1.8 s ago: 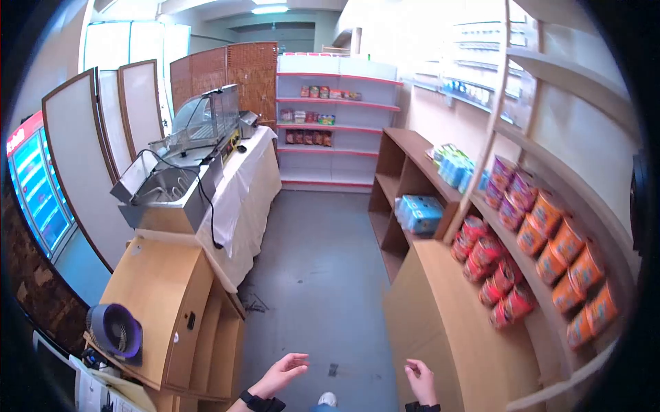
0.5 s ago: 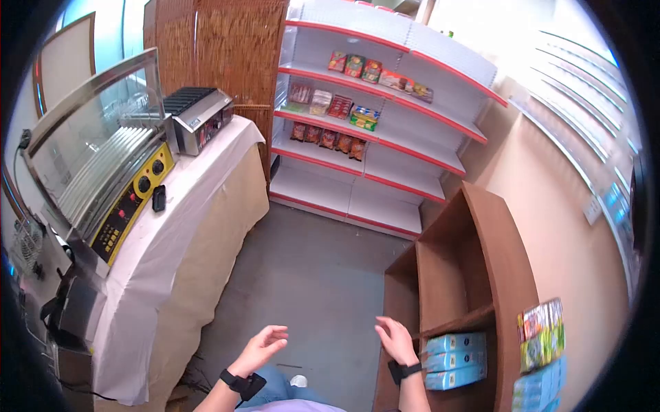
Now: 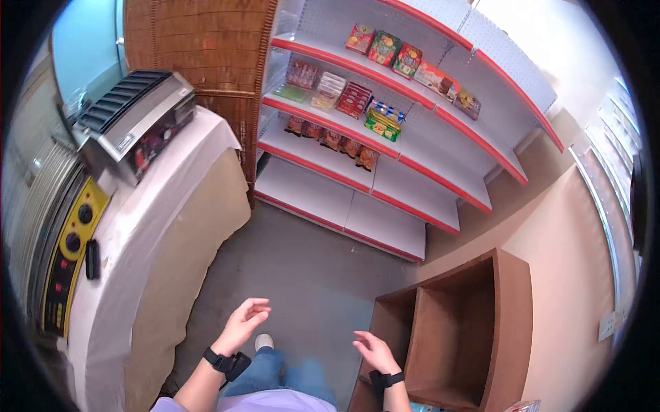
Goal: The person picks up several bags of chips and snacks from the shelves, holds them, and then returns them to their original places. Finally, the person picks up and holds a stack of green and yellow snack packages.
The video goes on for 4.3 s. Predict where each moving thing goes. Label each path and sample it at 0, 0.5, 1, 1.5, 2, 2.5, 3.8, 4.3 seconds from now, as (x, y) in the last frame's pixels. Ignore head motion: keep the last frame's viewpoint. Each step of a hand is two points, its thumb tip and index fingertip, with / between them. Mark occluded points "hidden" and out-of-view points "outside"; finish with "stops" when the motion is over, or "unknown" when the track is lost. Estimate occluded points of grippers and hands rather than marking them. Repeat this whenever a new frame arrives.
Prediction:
bunch of red snack bags: (332, 140) (332, 140) (332, 140) (332, 134) (330, 132) (310, 161) (273, 166) (275, 166)
left hand: (266, 315)/(268, 305) (306, 203)/(305, 199) (307, 173)/(308, 169) (309, 174)/(311, 169) (304, 180)/(304, 175) (310, 178)/(296, 159) (274, 174)/(271, 166) (276, 174)/(273, 166)
right hand: (354, 343)/(357, 333) (343, 220)/(341, 217) (330, 148)/(333, 142) (331, 129)/(340, 124) (331, 126)/(342, 120) (310, 163)/(309, 156) (311, 126)/(323, 122) (312, 127)/(316, 122)

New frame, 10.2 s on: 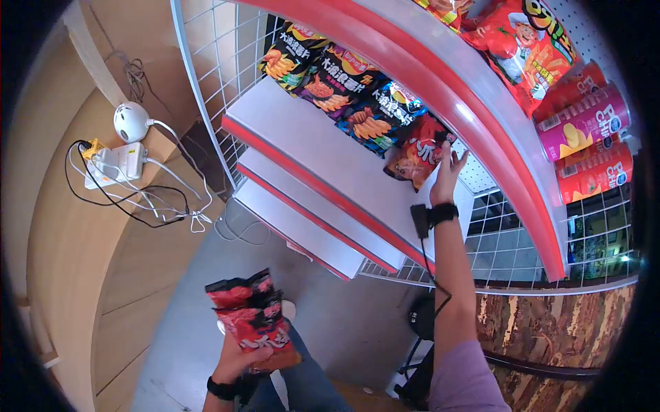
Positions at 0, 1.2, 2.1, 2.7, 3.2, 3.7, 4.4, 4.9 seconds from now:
bunch of red snack bags: (254, 323) hidden (352, 259) (407, 158) (400, 156) (404, 163) (404, 163) hidden
bunch of red snack bags: (420, 151) (422, 147) (410, 130) (410, 130) (410, 130) (410, 130) hidden hidden
right hand: (444, 145)/(461, 150) (429, 154)/(438, 155) (347, 309)/(352, 256) (411, 182)/(415, 165) (407, 175)/(418, 161) (421, 206)/(445, 196) (205, 379)/(193, 365) outside

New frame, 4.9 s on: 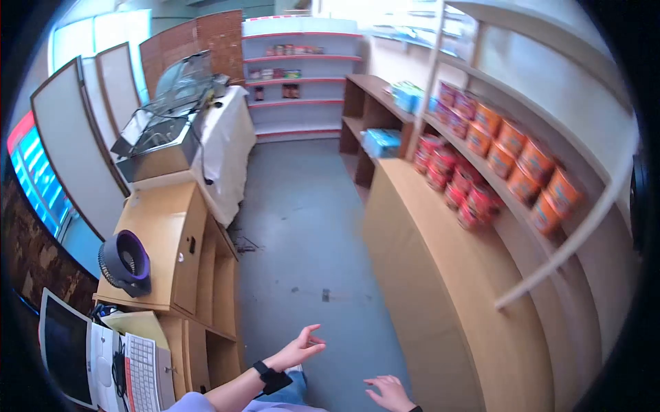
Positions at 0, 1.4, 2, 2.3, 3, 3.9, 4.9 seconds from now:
red snack bag: (259, 93) (259, 93) (259, 93) (259, 93) (259, 93) (258, 90) (261, 110)
left hand: (323, 345)/(318, 327) (253, 121)/(251, 125) (276, 100)/(276, 103) (269, 99)/(269, 102) (267, 110)/(266, 111) (269, 115)/(267, 117) (262, 106)/(259, 110)
right hand: (369, 389)/(369, 379) (281, 140)/(280, 140) (303, 112)/(303, 114) (287, 97)/(286, 98) (268, 98)/(268, 99) (259, 90)/(261, 88) (261, 91)/(262, 91)

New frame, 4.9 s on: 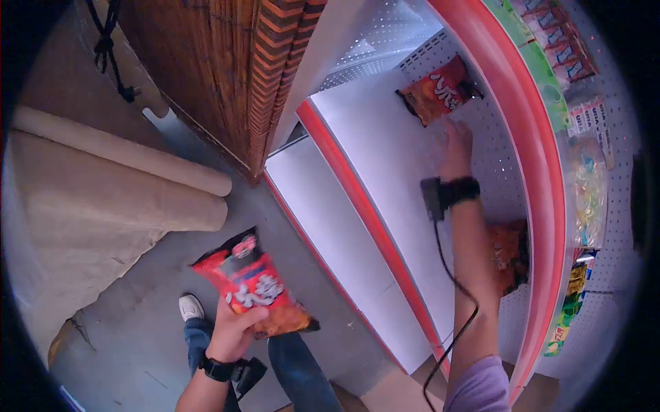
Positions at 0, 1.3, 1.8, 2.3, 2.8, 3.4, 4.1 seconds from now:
red snack bag: (255, 288) (253, 290) (289, 328) (270, 335) (263, 335) (255, 335) (246, 346)
red snack bag: (438, 91) (302, 309) (303, 284) (280, 292) (272, 293) (263, 294) (250, 305)
orange snack bag: (506, 244) (506, 244) (506, 244) (493, 248) (494, 244) (490, 231) (493, 252)
red snack bag: hidden (498, 232) (498, 232) (498, 232) (498, 232) (492, 213) (494, 233)
left hand: (268, 312)/(251, 275) (260, 311)/(267, 288) (291, 346)/(287, 314) (270, 349)/(266, 321) unknown
right hand: (445, 119)/(449, 112) (307, 323)/(319, 295) (463, 284)/(470, 272) (477, 271)/(486, 248) (498, 239)/(498, 234) (504, 229)/(507, 224) (507, 241)/(505, 233)

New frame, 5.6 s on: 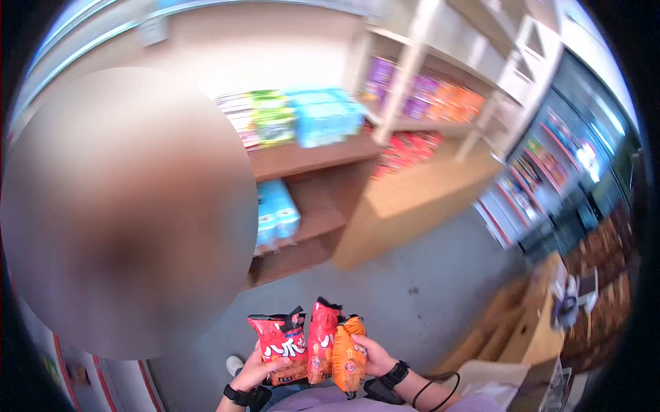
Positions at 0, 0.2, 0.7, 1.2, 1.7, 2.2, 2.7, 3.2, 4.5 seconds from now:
red snack bag: (280, 348) (282, 339) (375, 276) (472, 260) (488, 212) (504, 197) (510, 183) (506, 175) (510, 190)
red snack bag: hidden hidden hidden hidden hidden hidden hidden (506, 173) (507, 188)
orange snack bag: (349, 357) (352, 364) (415, 301) (488, 282) (510, 220) (518, 205) (525, 191) (526, 187) (530, 194)
red snack bag: (323, 340) (340, 341) (408, 284) (485, 274) (506, 215) (516, 203) (522, 189) stops
left hand: (288, 362)/(278, 337) (285, 352)/(280, 328) (378, 284)/(377, 271) (471, 267)/(472, 256) (491, 216)/(486, 212) (505, 199)/(503, 193) (513, 184)/(509, 182) (509, 176)/(504, 175) (512, 191)/(507, 189)
right hand: (350, 335)/(335, 335) (364, 350)/(348, 344) (426, 293)/(416, 288) (496, 280)/(490, 277) (515, 220)/(510, 219) (522, 206)/(518, 206) (528, 190)/(525, 191) (529, 185)/(529, 186) (532, 190)/(534, 191)

